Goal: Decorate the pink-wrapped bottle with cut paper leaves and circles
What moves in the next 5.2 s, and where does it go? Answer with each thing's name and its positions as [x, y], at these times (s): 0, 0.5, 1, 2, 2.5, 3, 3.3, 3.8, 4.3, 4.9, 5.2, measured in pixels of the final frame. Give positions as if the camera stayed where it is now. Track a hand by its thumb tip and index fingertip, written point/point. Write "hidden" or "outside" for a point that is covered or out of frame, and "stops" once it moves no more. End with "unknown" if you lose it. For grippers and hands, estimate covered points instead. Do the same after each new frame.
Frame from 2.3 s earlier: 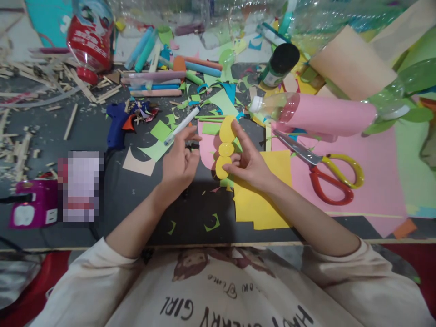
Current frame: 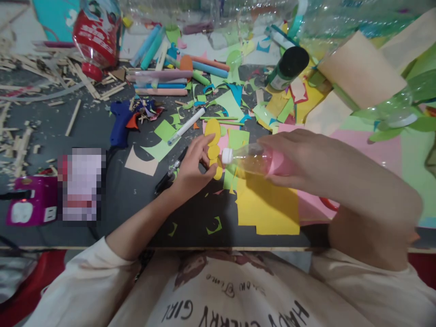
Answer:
pink-wrapped plastic bottle: [278, 162] [274, 163] [269, 164] [276, 154] [270, 153] [246, 170] [231, 174] [232, 175] [237, 172] [233, 175] [232, 173]
yellow paper leaves-and-circle cutout: [214, 150] [217, 153] [217, 155] [220, 147] [215, 145] [197, 159] [187, 168] stops
left hand: [212, 164]/[215, 138] [215, 166]/[224, 140] [217, 167]/[225, 143] [204, 157]/[222, 147] [212, 161]/[221, 137] [170, 142]/[187, 127] [165, 144]/[187, 111] [165, 143]/[195, 114] [159, 147]/[192, 113] [170, 148]/[212, 134] [170, 146]/[210, 130]
right hand: [271, 170]/[261, 157] [266, 169]/[258, 162] [262, 172]/[257, 162] [266, 164]/[258, 143] [260, 160]/[258, 148] [240, 178]/[234, 158] [229, 182]/[221, 166] [228, 183]/[220, 166] [234, 180]/[225, 160] [227, 184]/[219, 167] [226, 183]/[219, 164]

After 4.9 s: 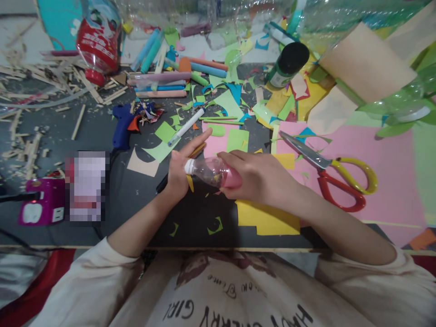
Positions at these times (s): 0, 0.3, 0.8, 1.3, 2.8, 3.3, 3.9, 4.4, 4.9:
pink-wrapped plastic bottle: [232, 174] [232, 173] [253, 152] [253, 153] [266, 117] [253, 118] [211, 159] [213, 158] [219, 167]
yellow paper leaves-and-circle cutout: [187, 169] [187, 167] [201, 145] [201, 146] [214, 168] [235, 186] [231, 222] [235, 223] [237, 231]
left hand: [167, 150]/[210, 134] [168, 147]/[208, 130] [186, 154]/[205, 122] unknown
right hand: [227, 184]/[219, 167] [226, 182]/[219, 164] [241, 163]/[238, 138] [243, 166]/[236, 143] [262, 147]/[233, 126] [247, 139]/[249, 118] [225, 200]/[215, 142] [226, 206]/[214, 139] [236, 177]/[221, 143]

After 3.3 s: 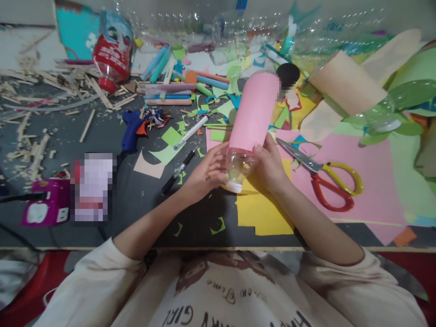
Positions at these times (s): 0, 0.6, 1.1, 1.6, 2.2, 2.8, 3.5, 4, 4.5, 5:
pink-wrapped plastic bottle: [253, 125] [216, 162] [218, 162] [225, 169] [229, 183] [240, 168] [246, 168] [243, 166] [240, 160] [240, 158]
yellow paper leaves-and-circle cutout: [236, 187] [234, 219] [238, 220] [241, 227] [231, 242] [244, 228] [252, 228] [246, 226] [242, 220] [240, 218]
black marker pen: [179, 172] [179, 172] [179, 172] [179, 172] [179, 172] [179, 172] [166, 163] [154, 169] [165, 163] [165, 163]
left hand: [227, 178]/[226, 143] [214, 158]/[191, 114] [212, 164]/[191, 121] [216, 168]/[198, 125] [231, 181]/[220, 140] [218, 152]/[222, 150] [214, 144]/[222, 135] [210, 143]/[209, 139] [206, 147]/[217, 138] [210, 133]/[221, 120]
right hand: [248, 144]/[249, 125] [229, 198]/[217, 146] [230, 204]/[217, 144] [239, 177]/[223, 147] [243, 161]/[240, 142] [249, 151]/[253, 131] [257, 150]/[243, 138] [245, 159]/[238, 142] [247, 153]/[248, 128] [250, 152]/[253, 137]

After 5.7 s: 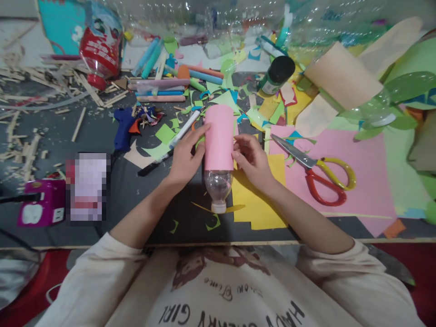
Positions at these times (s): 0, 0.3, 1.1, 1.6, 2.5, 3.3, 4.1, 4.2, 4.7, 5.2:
green paper leaf cutouts: [200, 142] [198, 142] [223, 163] [227, 157] [230, 170] [225, 167] [225, 162] [224, 162] [224, 164] [222, 159]
left hand: [203, 142]/[211, 126] [204, 141]/[208, 125] [229, 167]/[227, 161] [220, 156]/[214, 162] [221, 161]/[215, 171] [227, 160]/[218, 163] [221, 157]/[214, 165] [222, 157]/[212, 169] [222, 162]/[213, 171] [224, 158]/[212, 168]
right hand: [232, 153]/[233, 141] [231, 154]/[231, 139] [232, 164]/[233, 168] [240, 159]/[237, 162] [233, 171]/[231, 172] [226, 166]/[228, 164] [226, 160]/[229, 168] [225, 161]/[228, 169] [224, 162]/[231, 172] [234, 160]/[229, 170]

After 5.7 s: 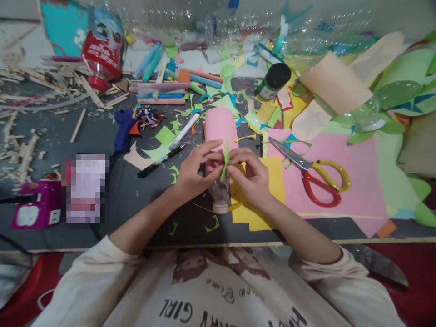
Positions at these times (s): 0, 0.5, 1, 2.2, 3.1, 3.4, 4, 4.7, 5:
green paper leaf cutouts: [225, 162] [225, 168] [220, 159] [223, 161] [224, 170] [223, 170] [223, 167] stops
left hand: [224, 167]/[221, 145] [223, 169]/[224, 150] [218, 157]/[216, 151] [219, 162]/[214, 163] [225, 170]/[221, 163] [224, 167]/[220, 172] [225, 165]/[214, 174] stops
right hand: [227, 167]/[228, 170] [233, 165]/[234, 163] [223, 174]/[224, 158] [230, 168]/[229, 160] [230, 164]/[235, 172] [231, 164]/[235, 175] [230, 164]/[237, 176] [232, 162]/[235, 174] [231, 163]/[239, 175]

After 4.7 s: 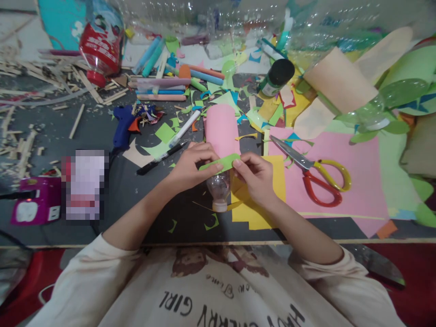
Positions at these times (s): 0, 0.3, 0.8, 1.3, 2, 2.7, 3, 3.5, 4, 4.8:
green paper leaf cutouts: [221, 164] [221, 164] [219, 164] [222, 168] [226, 161] [229, 157] [224, 159] [228, 164] [236, 161] [242, 166]
left hand: [228, 165]/[214, 172] [226, 164]/[213, 172] [223, 163]/[207, 171] [219, 163]/[211, 173] [223, 162]/[210, 173] [219, 163]/[221, 150] [217, 155]/[220, 158] [227, 170]/[233, 164] [230, 191]/[245, 155] [236, 198]/[248, 159]
right hand: [233, 160]/[236, 172] [231, 161]/[239, 174] [231, 161]/[237, 175] [235, 163]/[233, 170] [227, 164]/[227, 167] [231, 159]/[233, 167] [227, 164]/[229, 172] [231, 164]/[229, 170] [238, 160]/[234, 163] [234, 165]/[237, 166]

